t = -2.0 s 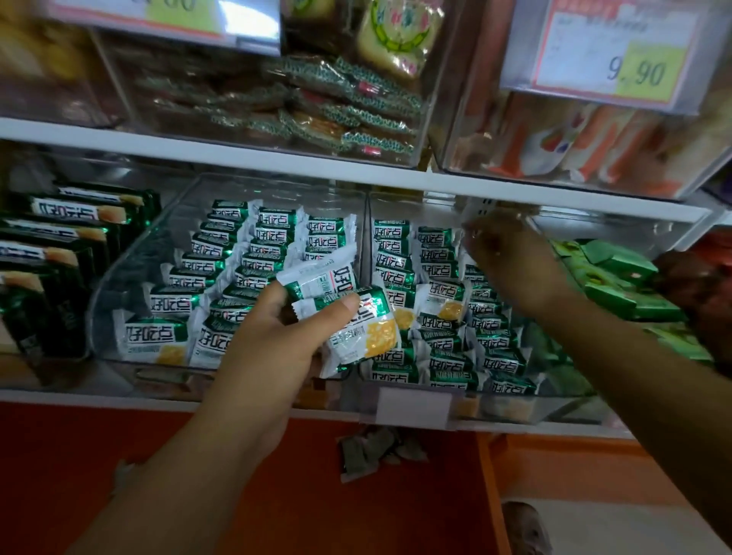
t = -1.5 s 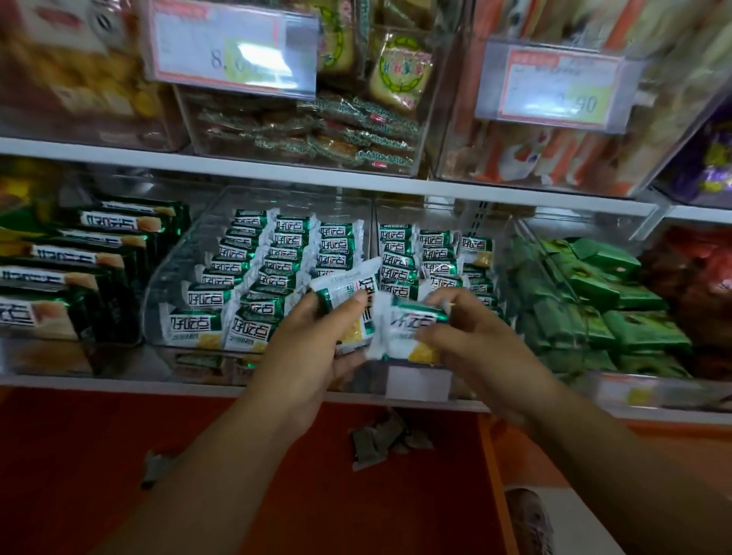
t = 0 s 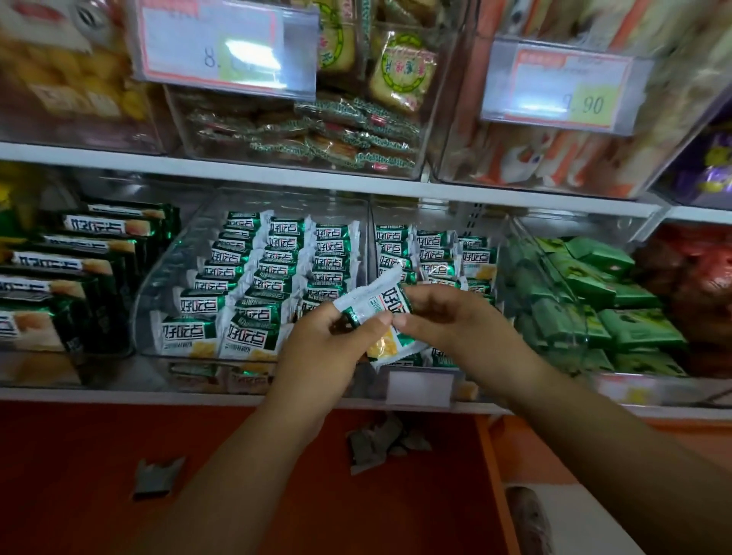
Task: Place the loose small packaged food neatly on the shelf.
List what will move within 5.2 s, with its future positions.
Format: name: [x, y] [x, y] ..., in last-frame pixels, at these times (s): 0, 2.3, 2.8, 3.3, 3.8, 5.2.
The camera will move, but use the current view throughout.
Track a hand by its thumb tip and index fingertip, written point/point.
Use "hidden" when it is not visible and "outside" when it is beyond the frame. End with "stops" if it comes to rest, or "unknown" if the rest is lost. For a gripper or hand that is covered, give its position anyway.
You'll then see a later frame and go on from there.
green and white biscuit packet: [380, 315] hidden hidden [485, 269] stops
green and white biscuit packet: hidden [346, 441] [338, 451] [340, 440] [417, 403] [489, 290]
green and white biscuit packet: hidden [329, 454] [328, 469] [321, 469] [378, 437] [380, 321]
green and white biscuit packet: [157, 477] [223, 465] [260, 486] [266, 467] [317, 484] [330, 303]
left hand: [389, 308]/[385, 298] [233, 521]/[256, 462] [273, 515]/[271, 467] [301, 486]/[299, 463] [382, 472]/[332, 391] [383, 321]/[310, 271]
right hand: [393, 323]/[392, 293] [324, 498]/[318, 455] [332, 486]/[329, 443] [323, 482]/[333, 441] [396, 437]/[379, 411] [494, 281]/[480, 263]

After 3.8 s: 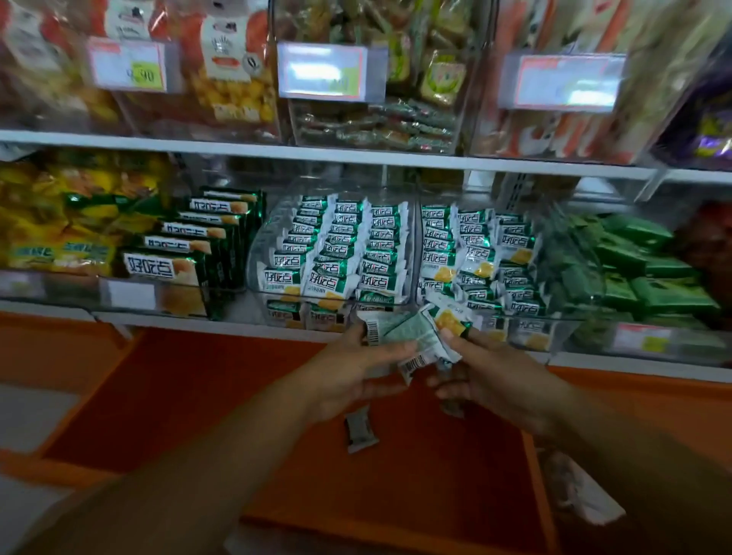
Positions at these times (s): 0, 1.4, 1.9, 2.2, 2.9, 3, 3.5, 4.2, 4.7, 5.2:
green and white biscuit packet: [451, 317] [521, 256] stops
green and white biscuit packet: [421, 340] [424, 267] [439, 272] [441, 286] [452, 288] [456, 290] [475, 269] stops
green and white biscuit packet: [384, 330] [384, 252] [395, 259] [393, 264] [404, 260] [403, 263] [387, 270] [432, 280] [448, 278] [537, 257]
left hand: [424, 351]/[386, 321] [426, 262]/[371, 233] [449, 268]/[389, 243] [438, 271]/[382, 249] [447, 279]/[406, 254] [441, 280]/[412, 259] [400, 268]/[373, 246] [434, 276]/[434, 282] [438, 277]/[432, 272] [429, 289]/[412, 247]
right hand: [434, 332]/[422, 327] [527, 250]/[515, 236] [449, 281]/[453, 242] [448, 288]/[442, 270] [450, 284]/[449, 277] [459, 286]/[458, 271] [473, 271]/[476, 255] [437, 324]/[430, 270] [460, 277]/[452, 278] [540, 259]/[539, 240]

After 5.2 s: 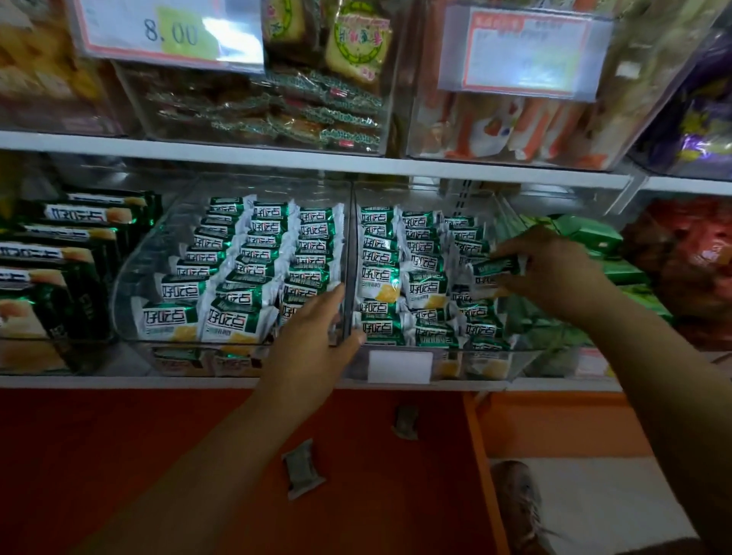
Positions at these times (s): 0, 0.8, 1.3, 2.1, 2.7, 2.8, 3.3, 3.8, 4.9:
green and white biscuit packet: [492, 275] [476, 289] stops
green and white biscuit packet: [302, 469] [302, 469] [298, 467] [358, 492] [375, 490] [368, 486] [313, 442] [295, 374] [280, 310]
green and white biscuit packet: [406, 421] [406, 421] [391, 439] [372, 460] [415, 506] [411, 507] [362, 438] [356, 377] [383, 302]
left hand: [365, 325]/[343, 270] [312, 460]/[323, 422] [298, 482]/[303, 438] [303, 483]/[312, 452] [365, 521]/[385, 464] [358, 513]/[375, 468] [338, 447]/[330, 426] [348, 395]/[328, 354] [286, 311]/[263, 275]
right hand: [496, 277]/[493, 253] [416, 426]/[401, 408] unknown

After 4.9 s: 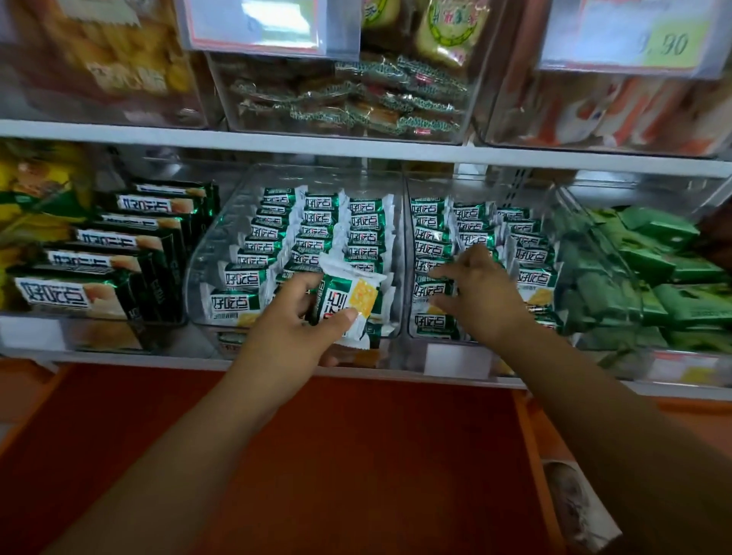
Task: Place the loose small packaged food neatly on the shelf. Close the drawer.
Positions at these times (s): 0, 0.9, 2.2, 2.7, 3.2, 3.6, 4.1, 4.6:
green and white biscuit packet: [347, 300] [466, 291] [484, 294] [487, 299] stops
orange drawer: [280, 469] [280, 469] [280, 469] [280, 469] [284, 468] [293, 444] [310, 417] [329, 402]
left hand: [351, 301]/[326, 265] [427, 319]/[404, 267] [415, 318]/[401, 266] [365, 451]/[363, 371] outside [288, 544]/[307, 509] [291, 493]/[276, 433] [307, 432]/[286, 384]
right hand: [431, 296]/[431, 268] [486, 285]/[486, 274] [477, 303]/[481, 276] [478, 375]/[482, 318] outside outside/[395, 527] [410, 515]/[420, 457] [411, 451]/[422, 399]

